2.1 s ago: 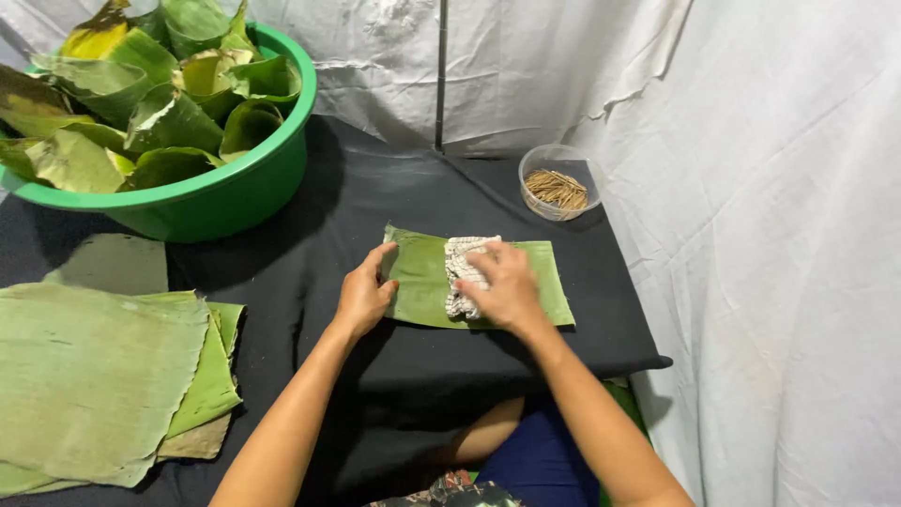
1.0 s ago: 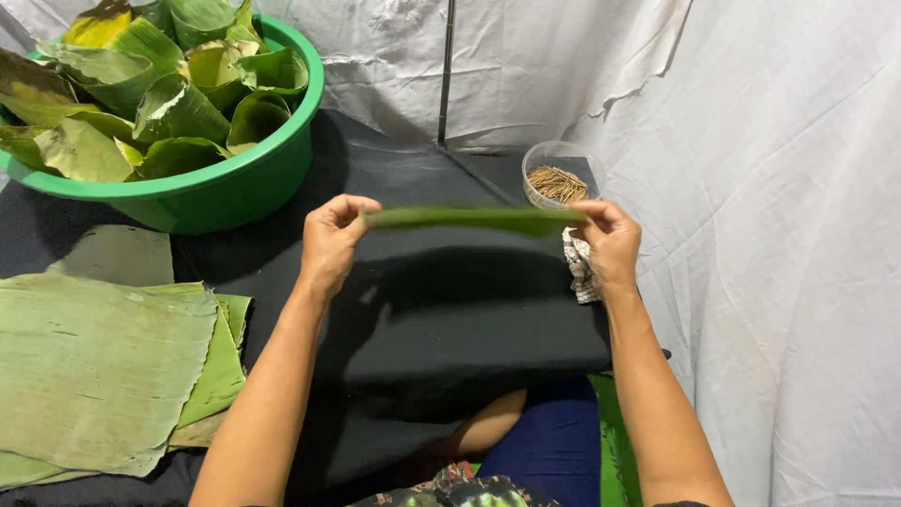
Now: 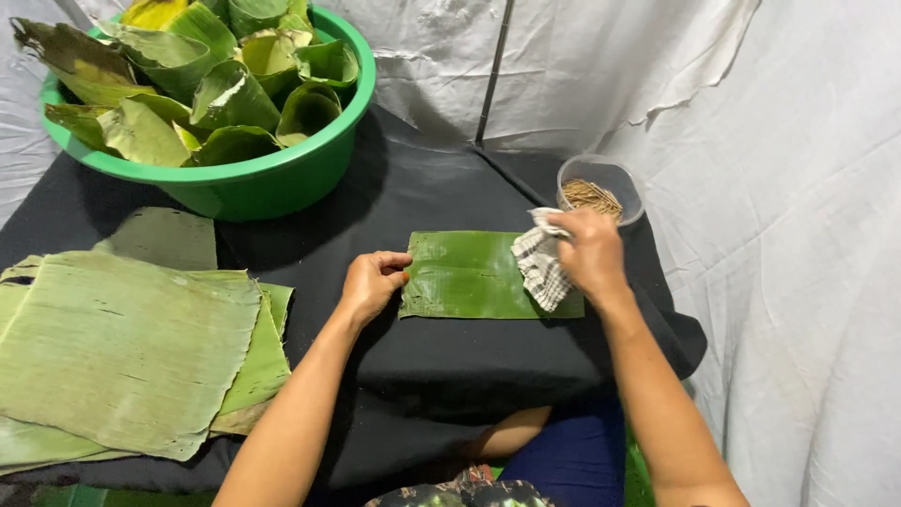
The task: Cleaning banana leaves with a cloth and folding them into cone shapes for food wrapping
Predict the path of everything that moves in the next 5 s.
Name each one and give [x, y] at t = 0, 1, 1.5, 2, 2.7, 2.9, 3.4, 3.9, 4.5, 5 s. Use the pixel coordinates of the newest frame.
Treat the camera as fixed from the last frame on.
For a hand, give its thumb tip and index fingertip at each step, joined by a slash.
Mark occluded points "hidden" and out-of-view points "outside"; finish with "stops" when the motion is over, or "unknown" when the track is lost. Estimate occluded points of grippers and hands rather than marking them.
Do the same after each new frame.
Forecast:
white checkered cloth: [543, 262] [509, 249] [431, 238] [541, 240] [521, 286] [536, 274] [484, 242] [460, 241] [536, 241] [467, 264]
right hand: [569, 244]/[548, 222] [521, 279]/[501, 255] [451, 270]/[427, 248] [554, 270]/[538, 245] [542, 316]/[518, 302] [555, 302]/[534, 287] [502, 274]/[479, 254] [482, 270]/[458, 251] [551, 273]/[530, 251] [487, 301]/[461, 276]

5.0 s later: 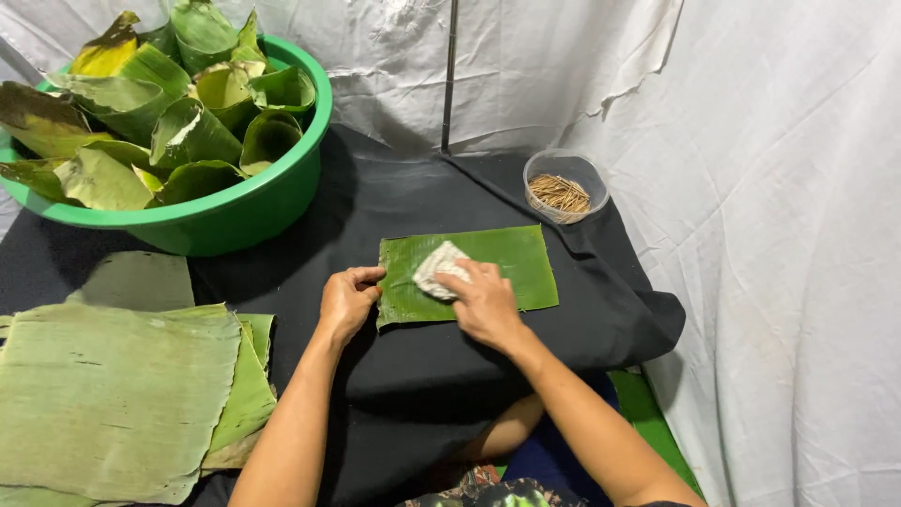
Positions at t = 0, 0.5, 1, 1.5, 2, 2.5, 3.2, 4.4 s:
white checkered cloth: [441, 269] [469, 244] [480, 271] [480, 271] [480, 271] [480, 271] [479, 269] [520, 248]
left hand: [379, 293]/[384, 272] [378, 298]/[382, 276] [380, 295]/[383, 273] [383, 289]/[390, 272] [381, 289]/[389, 273] [376, 290]/[382, 272] [485, 283]/[468, 265] [528, 276]/[533, 259]
right hand: [466, 303]/[437, 282] [477, 282]/[465, 252] [616, 212]/[610, 204] [605, 196]/[607, 194] [606, 181]/[609, 182] [592, 211]/[595, 197] [538, 238]/[540, 213] [542, 236]/[545, 208]

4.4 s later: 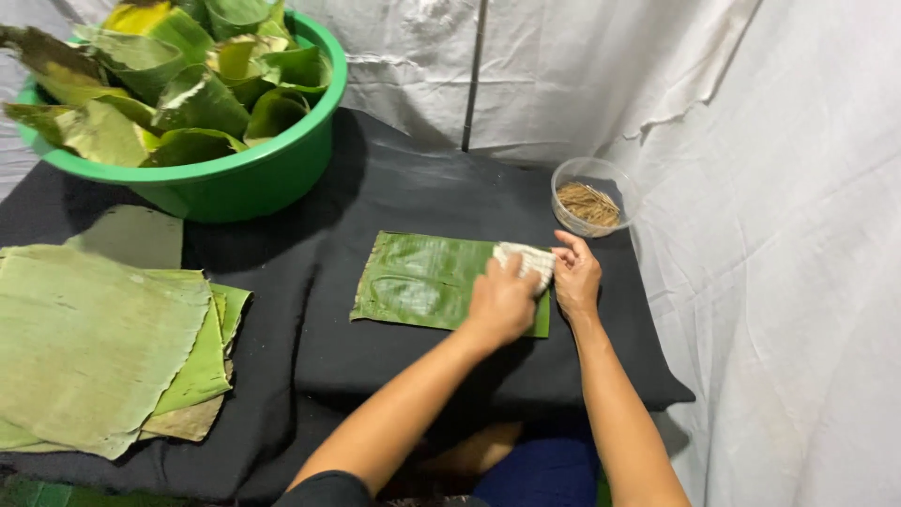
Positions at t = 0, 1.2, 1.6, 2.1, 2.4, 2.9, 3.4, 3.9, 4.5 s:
white checkered cloth: [522, 266] [469, 255] [428, 238] [459, 256] [368, 246] [498, 276] [389, 247] [455, 261] [445, 277]
left hand: [525, 297]/[533, 281] [474, 283]/[481, 267] [437, 255]/[434, 235] [465, 278]/[471, 263] [386, 277]/[384, 254] [498, 308]/[509, 289] [400, 283]/[401, 256] [478, 293]/[470, 268] [380, 277]/[366, 245]
right hand: [551, 257]/[558, 228] [549, 256]/[555, 229] [548, 255]/[555, 229] [548, 255]/[554, 228] [549, 255]/[554, 229] [548, 255]/[554, 228] [548, 256]/[553, 229] [547, 255]/[553, 229] [439, 282]/[453, 255]

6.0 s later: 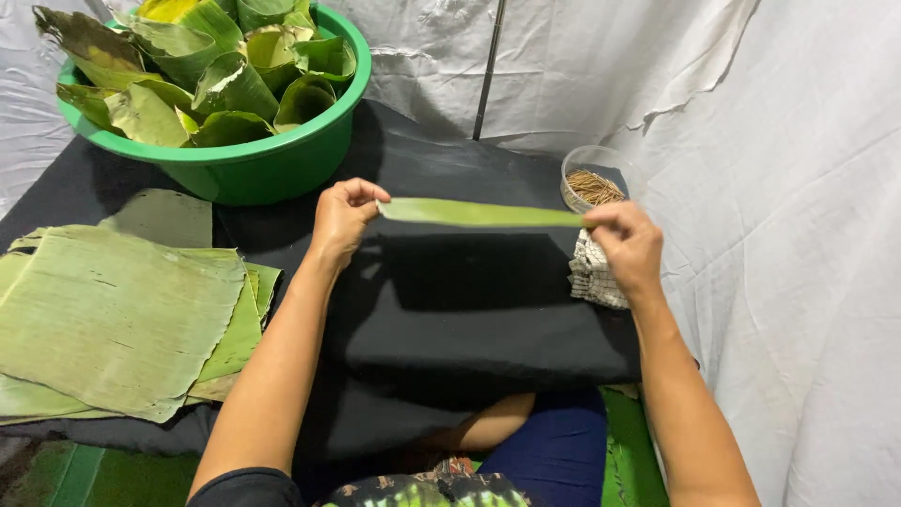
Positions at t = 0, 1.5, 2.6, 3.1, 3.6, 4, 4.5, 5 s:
rectangular green banana leaf piece: [483, 214] [469, 272] [474, 274] [475, 279] [479, 271] [479, 285] [482, 296] [478, 282]
left hand: [386, 210]/[389, 193] [432, 259]/[440, 236] [435, 259]/[454, 229] [441, 244]/[444, 236] [437, 247]/[438, 229] [435, 259]/[440, 239] [439, 266]/[445, 251] [440, 270]/[445, 247]
right hand: [592, 224]/[583, 220] [520, 252]/[523, 248] [511, 261]/[511, 247] [516, 264]/[512, 266] [551, 246]/[526, 238] [509, 269]/[505, 256] [519, 271]/[498, 261] [522, 286]/[513, 268]

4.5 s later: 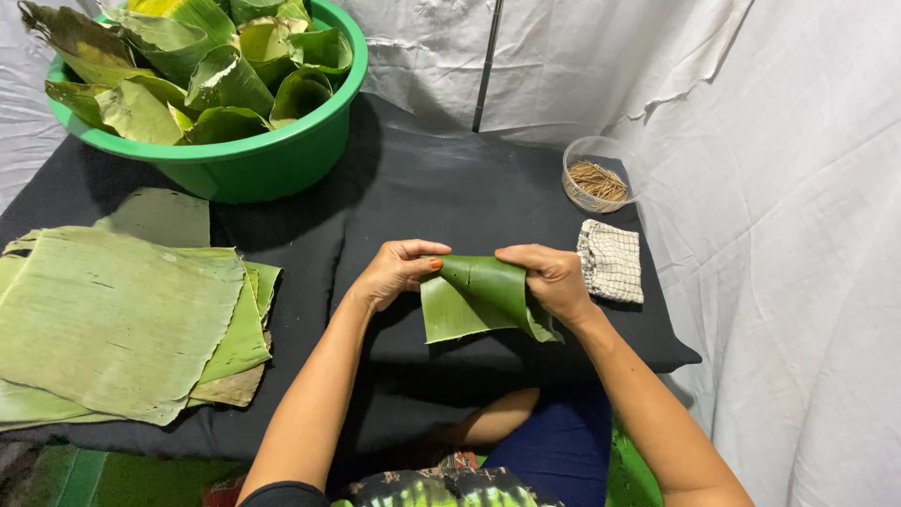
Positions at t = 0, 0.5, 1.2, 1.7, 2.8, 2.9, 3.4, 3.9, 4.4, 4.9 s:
rectangular green banana leaf piece: [483, 293] [478, 279] [502, 282] [483, 215] [518, 237] [516, 234] [516, 240] [502, 226] [550, 161] [544, 184]
left hand: [439, 264]/[444, 248] [439, 267]/[444, 244] [503, 305]/[509, 274] [484, 256]/[460, 199] [516, 248]/[496, 244] [517, 251]/[498, 248] [520, 271]/[514, 227] [516, 252]/[536, 234] [552, 174]/[557, 136] [543, 185]/[546, 164]
right hand: [520, 268]/[498, 258] [522, 282]/[513, 264] [531, 239]/[502, 247] [492, 254]/[504, 228] [498, 288]/[527, 223] [498, 285]/[527, 224] [508, 293]/[508, 260] [564, 250]/[563, 235] [616, 169]/[617, 163] [599, 182]/[599, 173]

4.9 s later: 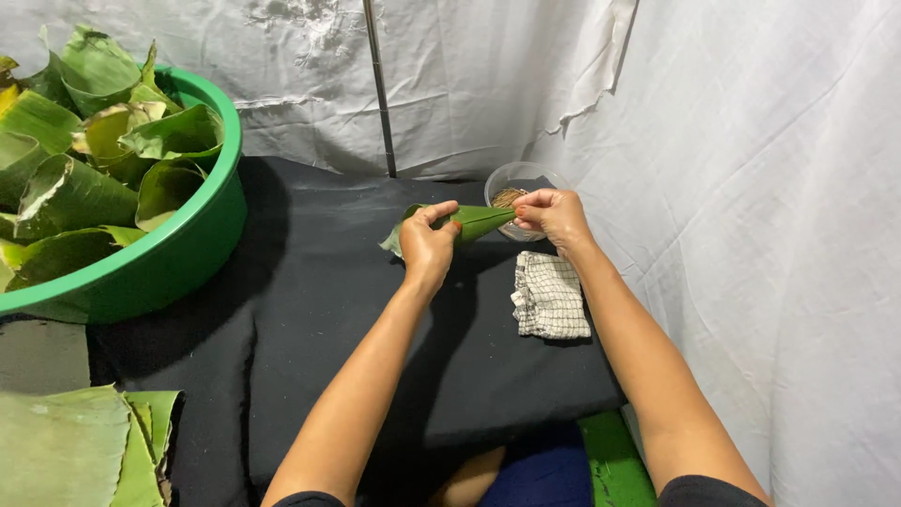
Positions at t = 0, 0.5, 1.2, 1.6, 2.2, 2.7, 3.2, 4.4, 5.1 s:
rectangular green banana leaf piece: [462, 224] [458, 227] [456, 230] [456, 227] [448, 235] [446, 241] [452, 247] [406, 250] [421, 287]
wooden toothpick: hidden hidden hidden [506, 197] [467, 239] [462, 248] [457, 258] [417, 273] [412, 306]
left hand: [458, 228]/[457, 205] [454, 228]/[454, 208] [452, 237]/[452, 215] [456, 236]/[451, 204] [461, 243]/[457, 211] [456, 249]/[454, 230] [444, 251]/[438, 234] [432, 274]/[355, 232] [424, 332]/[396, 258]
right hand: [519, 209]/[517, 200] [520, 218]/[520, 214] [518, 225]/[524, 225] [515, 207]/[506, 194] [471, 244]/[469, 239] [466, 255]/[465, 250] [460, 260]/[462, 258] [449, 321]/[451, 297] [470, 260]/[466, 245]

